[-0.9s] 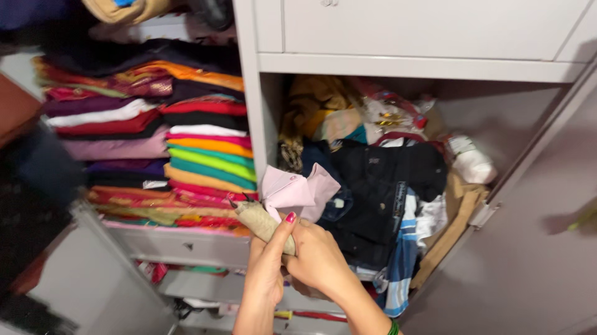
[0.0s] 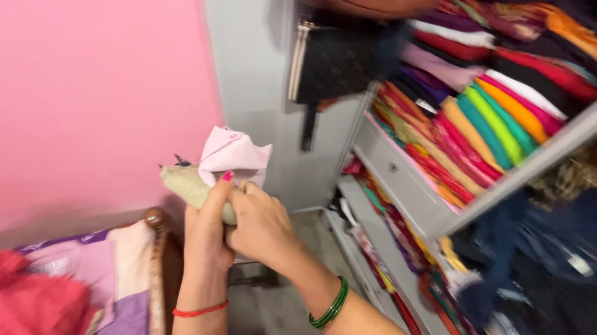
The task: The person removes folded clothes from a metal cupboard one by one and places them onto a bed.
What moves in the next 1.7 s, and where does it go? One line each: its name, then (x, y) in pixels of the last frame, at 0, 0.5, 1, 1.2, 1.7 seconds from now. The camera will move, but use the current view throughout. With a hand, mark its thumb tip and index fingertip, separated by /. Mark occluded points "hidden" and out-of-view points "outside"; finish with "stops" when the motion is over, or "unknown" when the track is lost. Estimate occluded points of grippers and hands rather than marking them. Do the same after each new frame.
folded pink shirt and khaki garment bundle: (222, 172) outside outside outside outside
left hand: (223, 179)/(221, 168) outside outside outside outside
right hand: (231, 225)/(227, 199) outside outside outside outside

